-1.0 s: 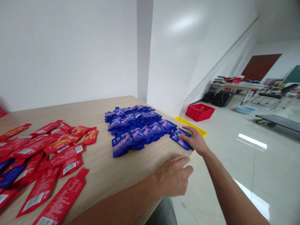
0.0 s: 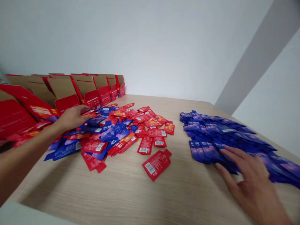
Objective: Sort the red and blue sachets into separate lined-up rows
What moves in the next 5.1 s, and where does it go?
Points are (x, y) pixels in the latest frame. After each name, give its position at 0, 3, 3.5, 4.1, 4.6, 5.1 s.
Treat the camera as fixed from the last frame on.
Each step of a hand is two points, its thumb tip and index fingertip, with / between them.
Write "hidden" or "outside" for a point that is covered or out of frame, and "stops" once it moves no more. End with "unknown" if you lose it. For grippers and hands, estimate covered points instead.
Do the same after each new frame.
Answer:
blue sachet: hidden hidden hidden (167, 182) (213, 185) outside
blue sachet: hidden (107, 87) (162, 138) (166, 159) (163, 157) (165, 155)
blue sachet: hidden hidden (163, 153) (151, 169) (159, 171) (159, 171)
blue sachet: hidden hidden (131, 157) (132, 170) (137, 164) (140, 161)
left hand: (94, 113)/(91, 110) (114, 93)/(109, 87) (162, 153)/(168, 141) (171, 157)/(172, 160) (162, 154)/(166, 153) (166, 154)/(167, 142)
right hand: (220, 165)/(221, 152) (189, 168)/(189, 158) (179, 170)/(179, 147) (169, 186)/(171, 170) (239, 211)/(248, 196) outside

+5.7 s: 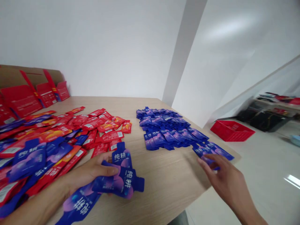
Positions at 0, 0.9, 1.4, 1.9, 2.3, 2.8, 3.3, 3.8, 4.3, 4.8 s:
blue sachet: (120, 160) (171, 180) (187, 171) (198, 159) (200, 159) (199, 158) (198, 158) (200, 158) stops
blue sachet: (117, 183) (146, 198) (167, 184) (187, 172) (189, 165) (189, 164) (191, 164) (190, 163) (194, 164) (193, 165)
blue sachet: (79, 204) hidden hidden (154, 183) (158, 178) (159, 177) (160, 178) (166, 178) (159, 178) (149, 152)
left hand: (120, 171)/(123, 164) (138, 188)/(142, 166) (163, 210)/(168, 179) (193, 189)/(185, 167) (198, 181)/(186, 163) (199, 181)/(187, 162) (198, 179)/(188, 165) (199, 175)/(192, 166) (197, 180)/(186, 167) (178, 145)/(178, 145)
right hand: (196, 158)/(199, 158) (176, 170)/(174, 155) (186, 186)/(178, 170) (210, 175)/(192, 162) (208, 171)/(195, 157) (209, 171)/(196, 163) (213, 173)/(199, 167) (212, 172)/(202, 168) (203, 174)/(202, 169) (206, 177)/(197, 171)

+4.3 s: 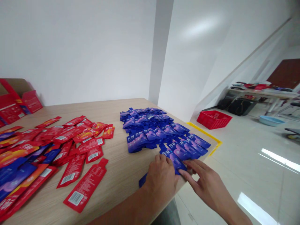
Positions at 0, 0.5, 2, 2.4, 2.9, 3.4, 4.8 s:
blue sachet: (174, 161) (174, 161) (171, 155) stops
blue sachet: (143, 181) (131, 156) (120, 161) (133, 159) (149, 170) (161, 181) (161, 160)
left hand: (178, 175)/(169, 164) (159, 144)/(159, 143) (144, 150)/(148, 150) (157, 164)/(165, 156) (146, 188)/(147, 169) (160, 205)/(162, 167) (166, 173)/(168, 161)
right hand: (182, 169)/(182, 164) (186, 171)/(178, 166) (183, 167)/(177, 160) (177, 165)/(174, 164) (164, 181)/(157, 169) (170, 172)/(164, 165) (168, 168)/(166, 167)

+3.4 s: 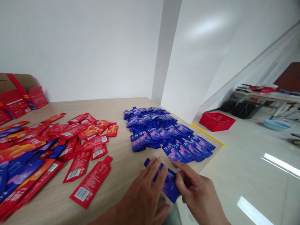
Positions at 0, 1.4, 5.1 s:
blue sachet: (166, 181) (166, 160) hidden
left hand: (164, 205)/(167, 168) (171, 173)/(172, 162) outside
right hand: (175, 172)/(169, 165) (173, 169)/(170, 167) (76, 205)/(68, 185)

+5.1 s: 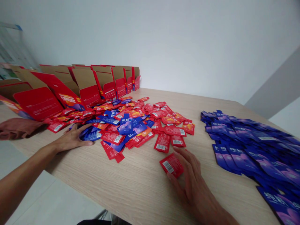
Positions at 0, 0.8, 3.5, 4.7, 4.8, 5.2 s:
bunch of blue sachets: (90, 134) (90, 140) (181, 180) (213, 207) (213, 207) (211, 208)
blue sachet: hidden hidden (287, 220) (270, 198) stops
left hand: (92, 140)/(90, 125) (94, 147)/(94, 132) (170, 175)/(194, 161) outside outside outside
right hand: (172, 171)/(171, 153) (167, 169)/(163, 154) (270, 218)/(288, 221) (254, 196)/(271, 205) (255, 195)/(271, 203) (255, 193)/(267, 202)

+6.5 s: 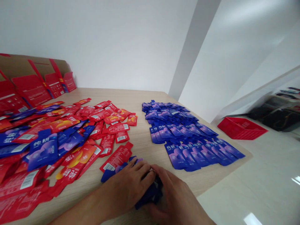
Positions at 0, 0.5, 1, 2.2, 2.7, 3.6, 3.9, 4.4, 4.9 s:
bunch of blue sachets: (138, 184) (135, 184) (136, 183) (137, 181) (137, 179) (122, 170) (113, 167) (119, 171) (122, 170)
blue sachet: hidden (170, 168) (166, 166) (171, 154) (168, 152) stops
blue sachet: hidden hidden hidden hidden hidden (142, 173) (167, 161) (233, 148) (225, 145)
left hand: (147, 188)/(156, 175) (132, 187)/(148, 175) (130, 188)/(148, 175) (129, 185)/(148, 175) (131, 184)/(148, 175) (127, 166)/(138, 158) (124, 162)/(130, 150) (126, 165)/(133, 154) (130, 164)/(136, 154)
right hand: (150, 204)/(145, 170) (175, 178)/(171, 170) (173, 166)/(168, 170) (178, 159)/(171, 163) (172, 157)/(164, 152) (151, 185)/(145, 177) (184, 170)/(174, 160) (247, 155)/(236, 148) (230, 151)/(228, 144)

